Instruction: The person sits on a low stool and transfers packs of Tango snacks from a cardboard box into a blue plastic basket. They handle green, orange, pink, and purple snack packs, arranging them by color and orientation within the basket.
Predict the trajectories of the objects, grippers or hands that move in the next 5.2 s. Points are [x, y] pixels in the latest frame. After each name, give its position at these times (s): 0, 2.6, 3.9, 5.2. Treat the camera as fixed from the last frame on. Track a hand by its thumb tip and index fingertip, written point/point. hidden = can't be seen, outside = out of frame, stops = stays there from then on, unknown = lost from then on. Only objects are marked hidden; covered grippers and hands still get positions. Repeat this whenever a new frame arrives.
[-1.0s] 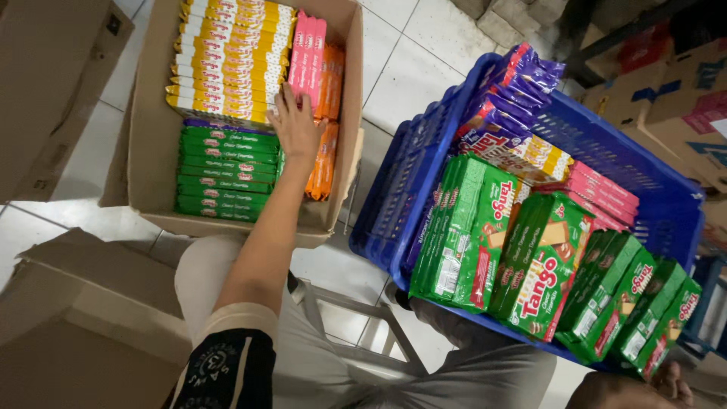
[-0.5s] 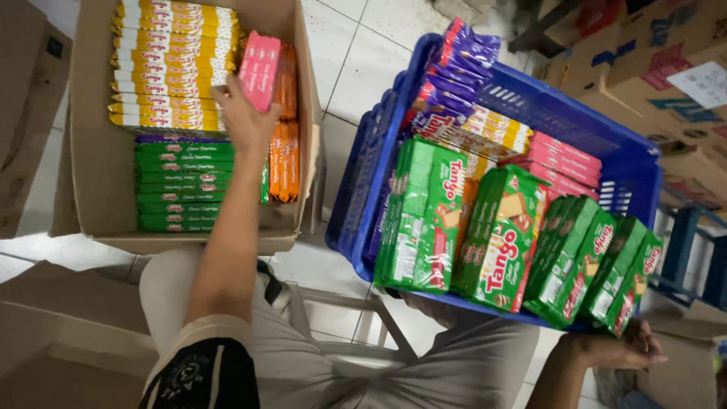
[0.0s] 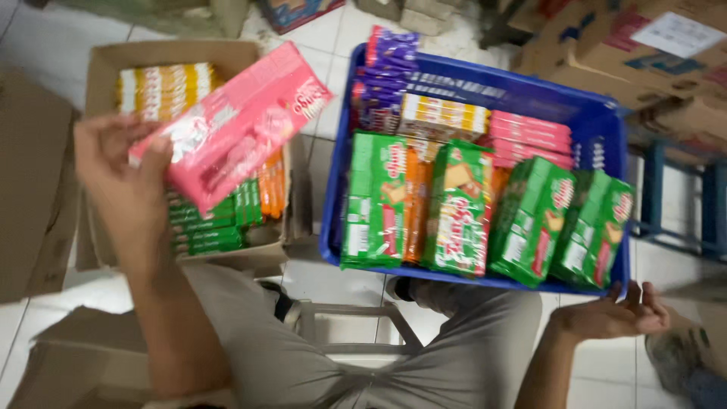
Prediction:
pink Tango wafer bundle: [233, 125] [554, 232] stops
yellow and white Tango wafer bundle: hidden [175, 173] [371, 224] [383, 204]
left hand: [163, 135]/[128, 124] [204, 178]/[203, 156] [318, 192]/[343, 181] [344, 265]/[335, 226]
right hand: [659, 323]/[651, 306] [502, 291]/[540, 275] [393, 289]/[416, 230] [412, 259]/[431, 219]

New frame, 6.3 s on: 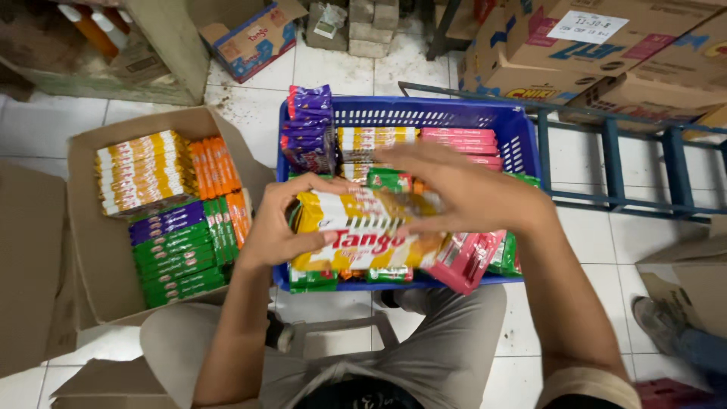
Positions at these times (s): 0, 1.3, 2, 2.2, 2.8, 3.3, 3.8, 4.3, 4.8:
yellow and white Tango wafer bundle: [363, 231] [369, 160] [385, 144] stops
green Tango wafer bundle: [390, 187] [390, 187] [390, 187] [390, 187] [385, 225] [387, 228] [405, 151] [395, 155] [387, 167]
left hand: [340, 238]/[343, 192] [351, 224]/[332, 190] [350, 226]/[330, 190] [349, 226]/[328, 190] [346, 228]/[327, 192] [347, 229]/[327, 192] [402, 217]/[376, 141] [375, 171]/[385, 143] [372, 183]/[378, 150]
right hand: [390, 237]/[374, 161] [377, 170]/[376, 146] [383, 171]/[378, 143] [384, 152]/[386, 146] [386, 179]/[393, 166] [376, 213]/[383, 177] [421, 159]/[413, 94] [421, 156]/[424, 132] [412, 171]/[416, 155]

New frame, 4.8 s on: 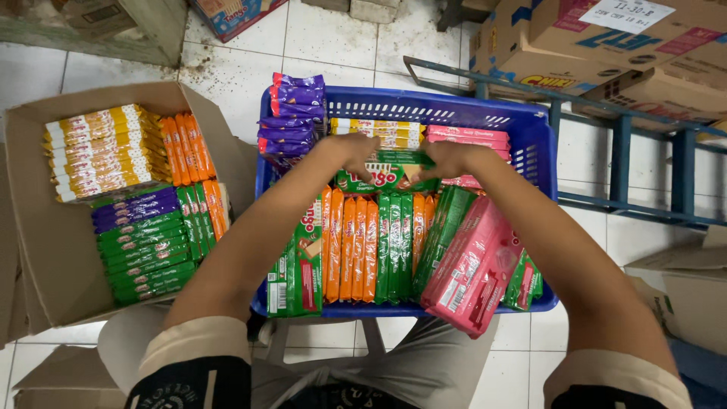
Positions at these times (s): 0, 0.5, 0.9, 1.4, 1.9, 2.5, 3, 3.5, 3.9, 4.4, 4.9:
green Tango wafer bundle: [386, 170] [391, 169] [393, 171] [391, 173] [380, 172] [409, 167] [394, 169] [379, 171] [378, 173] [378, 173] [385, 172]
left hand: [369, 186]/[378, 146] [367, 194]/[379, 155] [365, 192]/[378, 149] [362, 192]/[376, 157] [369, 153]/[361, 148] [366, 139]/[371, 130] [363, 124]/[370, 119] [362, 126]/[370, 120] [365, 131]/[365, 129] [359, 134]/[369, 135] [372, 133]/[374, 137]
right hand: [414, 179]/[419, 157] [420, 194]/[424, 160] [419, 191]/[419, 161] [424, 198]/[416, 163] [422, 193]/[400, 160] [447, 178]/[429, 147] [434, 191]/[413, 157] [411, 190]/[403, 161] [411, 191]/[399, 160] [411, 193]/[399, 162] [423, 191]/[405, 162]

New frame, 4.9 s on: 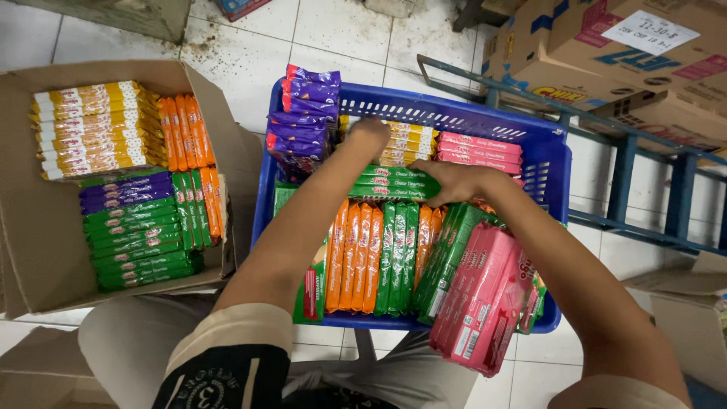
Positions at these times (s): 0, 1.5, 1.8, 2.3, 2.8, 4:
green Tango wafer bundle: [392, 184] [395, 184] [409, 175] [453, 143] [454, 153] [423, 181]
left hand: [378, 136]/[380, 140] [401, 168]/[401, 156] [399, 202]/[403, 158] [416, 166]/[432, 98] [367, 157]/[383, 134] [376, 137]/[383, 126]
right hand: [429, 205]/[412, 173] [432, 212]/[413, 170] [435, 193]/[419, 158] [480, 168]/[467, 120] [479, 191]/[477, 144] [442, 204]/[418, 166]

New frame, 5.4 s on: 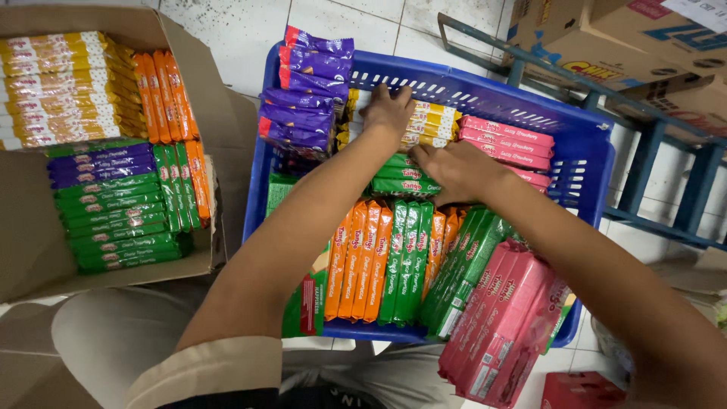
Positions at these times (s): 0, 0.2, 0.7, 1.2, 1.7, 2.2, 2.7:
green Tango wafer bundle: [418, 176] [427, 175] [486, 131] [535, 138] [546, 145] stops
green Tango wafer bundle: [562, 307] [562, 307] [562, 307] [562, 307] [562, 307] [579, 291] [564, 290]
left hand: [390, 119]/[407, 108] [390, 122]/[408, 108] [397, 122]/[411, 111] [398, 126]/[409, 114] [402, 119]/[398, 108] [565, 358]/[519, 243] [566, 359]/[505, 263]
right hand: [437, 202]/[417, 155] [450, 197]/[427, 154] [493, 166]/[500, 117] [542, 136]/[551, 118] [589, 192]/[638, 176] [527, 297]/[553, 284] [550, 284]/[570, 266]

